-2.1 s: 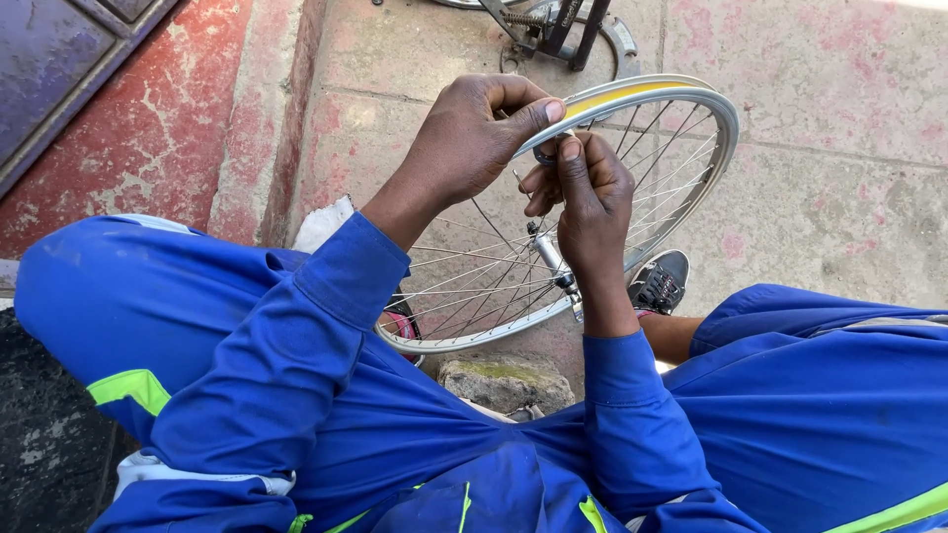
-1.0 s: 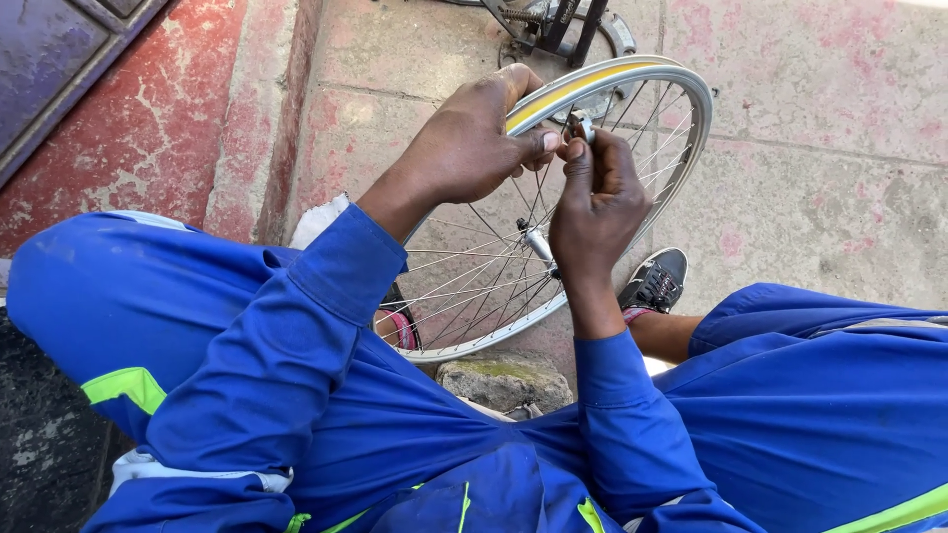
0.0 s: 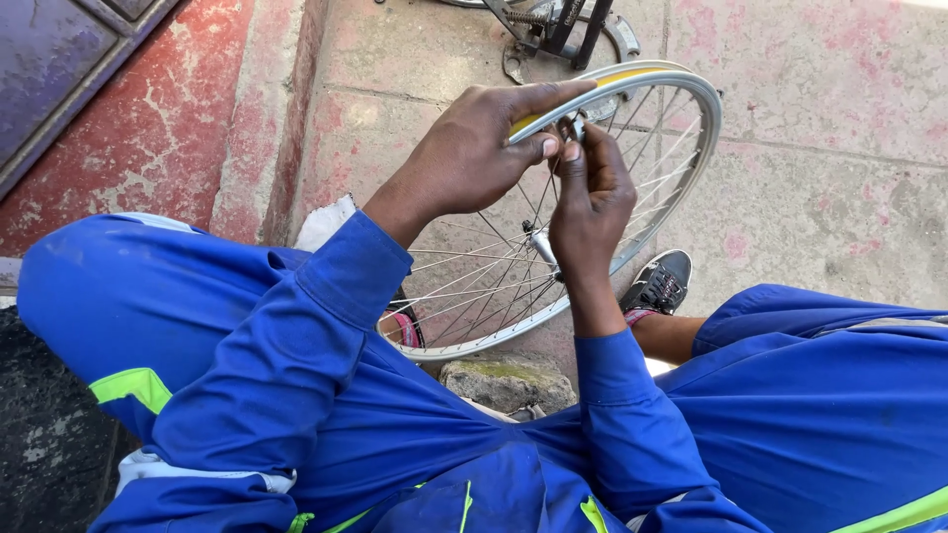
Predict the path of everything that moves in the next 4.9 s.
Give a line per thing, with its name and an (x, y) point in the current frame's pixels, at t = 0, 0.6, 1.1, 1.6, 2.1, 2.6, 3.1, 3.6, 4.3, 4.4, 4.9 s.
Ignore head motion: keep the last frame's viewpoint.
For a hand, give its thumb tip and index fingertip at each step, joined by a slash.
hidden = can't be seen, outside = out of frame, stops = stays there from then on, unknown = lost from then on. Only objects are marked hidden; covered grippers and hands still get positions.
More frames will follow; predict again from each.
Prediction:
small round metal spoke wrench: (575, 127) (567, 140) (575, 134) (558, 144) (572, 134) stops
left hand: (554, 141)/(585, 83) (559, 150)/(557, 114) (561, 122)/(577, 85) (556, 120)/(570, 82) (557, 126)/(576, 79) (555, 125)/(562, 86) (552, 128)/(553, 80) (558, 129)/(570, 86) stops
right hand: (569, 145)/(565, 124) (551, 149)/(560, 134) (563, 141)/(570, 134) (569, 149)/(573, 111) (554, 148)/(573, 118) (565, 142)/(543, 139) (541, 152)/(562, 122) (582, 136)/(571, 134) (551, 143)/(552, 120) (565, 140)/(563, 114) (549, 148)/(547, 131)

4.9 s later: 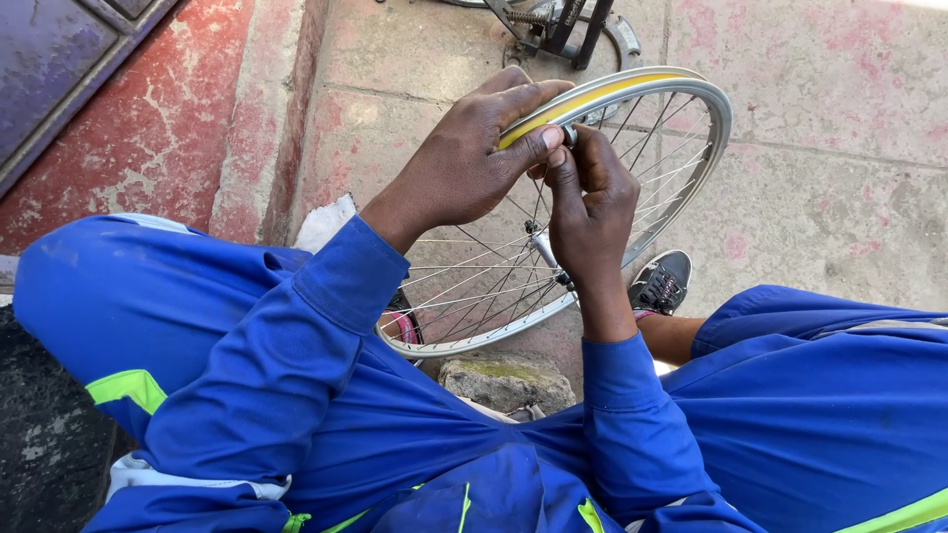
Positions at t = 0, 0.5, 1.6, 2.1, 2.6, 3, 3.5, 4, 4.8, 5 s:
right hand: (549, 149)/(548, 132) (541, 150)/(556, 117) (541, 151)/(557, 120) (575, 149)/(559, 139) (561, 145)/(561, 115) (582, 140)/(563, 135) (552, 147)/(558, 122) (572, 140)/(562, 128) (562, 149)/(560, 114) (577, 141)/(598, 132)

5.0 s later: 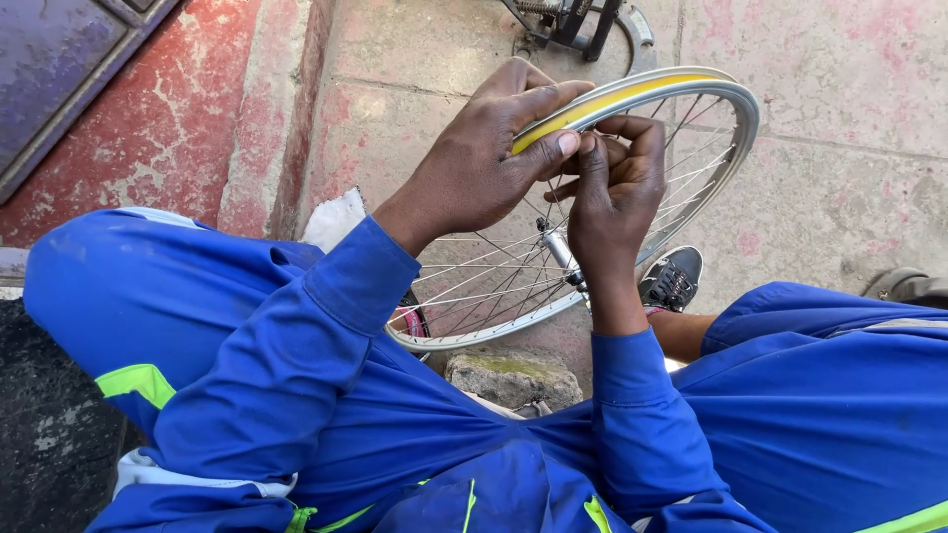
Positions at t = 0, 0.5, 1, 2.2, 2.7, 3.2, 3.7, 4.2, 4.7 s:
silver bicycle wheel with yellow rim tape: (552, 238) (550, 238) (552, 240) (550, 241) (564, 227) (597, 208) (661, 185) (665, 183) (601, 206)
small round metal spoke wrench: (582, 144) (583, 144) (584, 144) (590, 134) (625, 137) hidden hidden hidden hidden
left hand: (571, 133)/(586, 83) (566, 135)/(577, 81) (574, 134)/(589, 89) (572, 130)/(586, 81) (606, 133)/(624, 78) (693, 93)/(695, 58) (768, 68)/(771, 24) (783, 71)/(778, 26) (639, 115)/(648, 77)
right hand: (582, 136)/(604, 126) (550, 147)/(585, 121) (600, 133)/(593, 139) (551, 155)/(572, 127) (590, 149)/(609, 120) (665, 120)/(673, 92) (761, 97)/(777, 103) (782, 105)/(736, 100) (668, 127)/(641, 147)

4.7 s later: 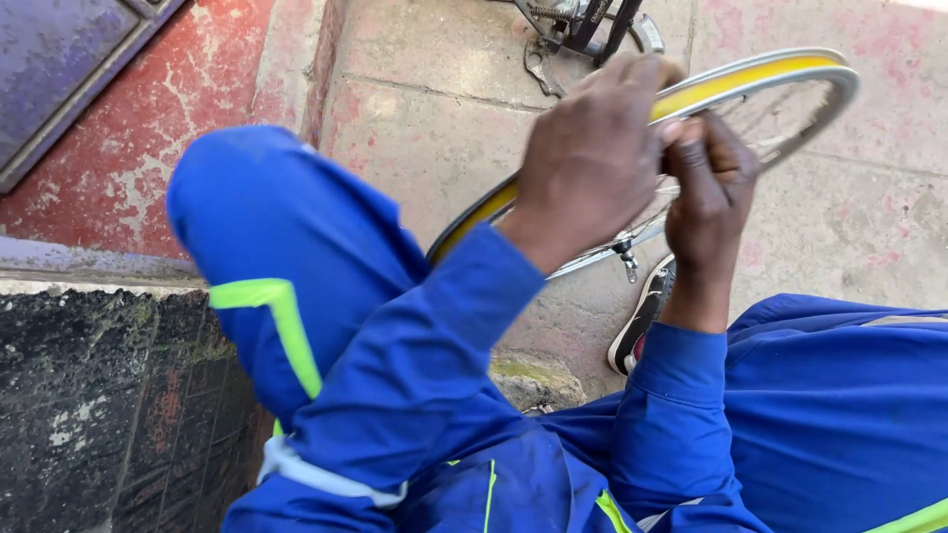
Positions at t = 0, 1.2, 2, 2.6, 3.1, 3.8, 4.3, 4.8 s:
silver bicycle wheel with yellow rim tape: (610, 200) (573, 202) (570, 201) (573, 203) (571, 203) (569, 204) (555, 202) (566, 207)
small round metal spoke wrench: hidden hidden hidden hidden hidden hidden (662, 136) (609, 133)
left hand: (652, 111)/(663, 74) (610, 128)/(587, 89) (601, 117)/(583, 77) (607, 122)/(593, 76) (612, 118)/(590, 72) (616, 123)/(598, 80) (571, 107)/(553, 77) (589, 137)/(569, 73)
right hand: (681, 124)/(652, 143) (605, 134)/(580, 136) (578, 151)/(597, 113) (615, 131)/(586, 133) (606, 140)/(578, 142) (593, 137)/(578, 149) (667, 139)/(664, 108) (617, 122)/(628, 117)

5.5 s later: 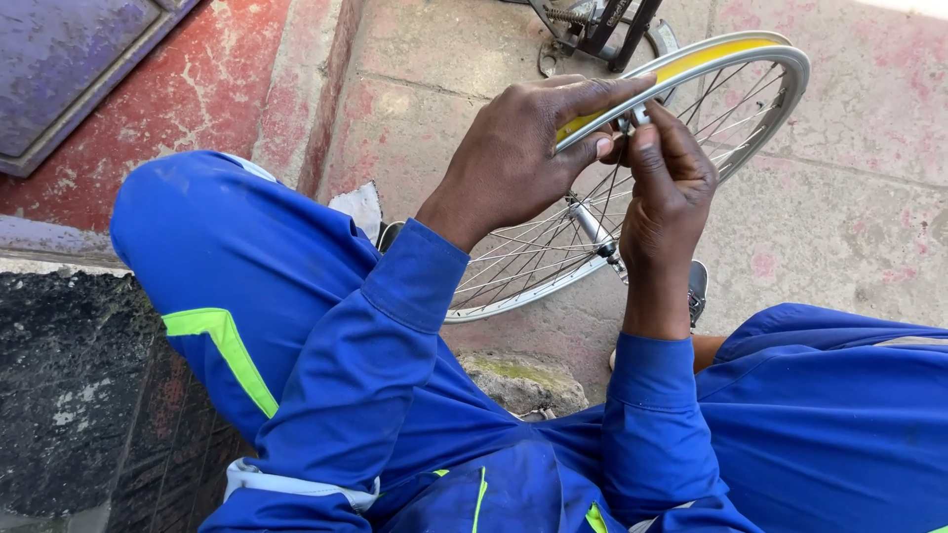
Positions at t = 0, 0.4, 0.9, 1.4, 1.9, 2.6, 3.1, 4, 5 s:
silver bicycle wheel with yellow rim tape: (582, 215) (580, 216) (582, 217) (581, 214) (584, 214) (582, 213) (589, 212) (603, 210) (611, 207)
left hand: (609, 140)/(645, 77) (617, 137)/(630, 85) (621, 140)/(634, 93) (620, 126)/(643, 86) (624, 127)/(646, 81) (616, 119)/(641, 75) (618, 120)/(640, 74) (630, 123)/(650, 76) (628, 121)/(657, 71)
right hand: (641, 133)/(637, 100) (617, 144)/(635, 105) (609, 145)/(627, 116) (622, 138)/(635, 107) (643, 136)/(656, 106) (619, 143)/(633, 110) (637, 137)/(645, 99) (659, 120)/(639, 121) (640, 125)/(651, 94)

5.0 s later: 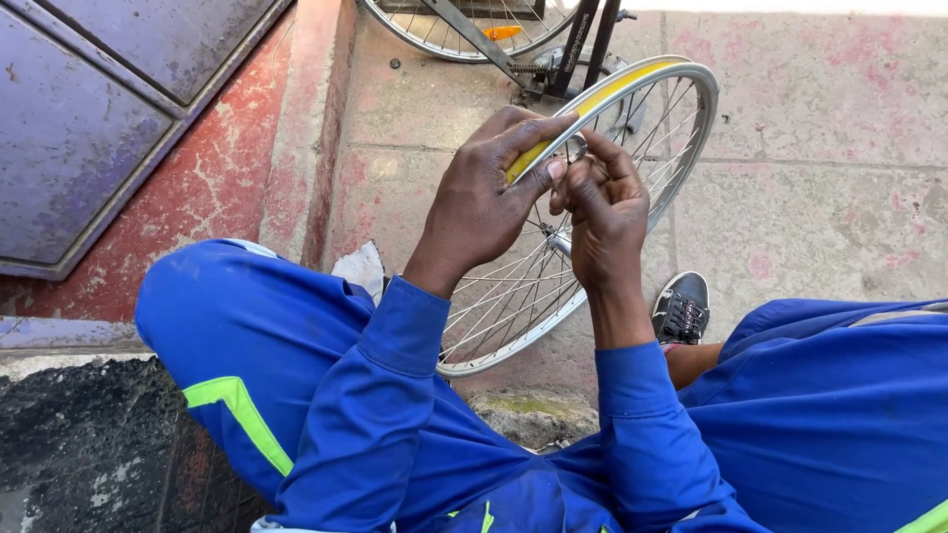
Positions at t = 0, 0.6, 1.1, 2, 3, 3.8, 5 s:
small round metal spoke wrench: (575, 148) (580, 156) (589, 160) (572, 155) (574, 153) (570, 153) (576, 159)
left hand: (557, 165)/(573, 120) (562, 171)/(576, 125) (572, 179)/(589, 134) (562, 167)/(578, 123) (559, 171)/(577, 125) (558, 167)/(574, 122) (564, 178)/(579, 136)
right hand: (576, 163)/(585, 134) (623, 157)/(578, 157) (608, 152)/(598, 150) (579, 174)/(590, 140) (597, 152)/(567, 153) (573, 164)/(576, 146) (603, 155)/(592, 153)

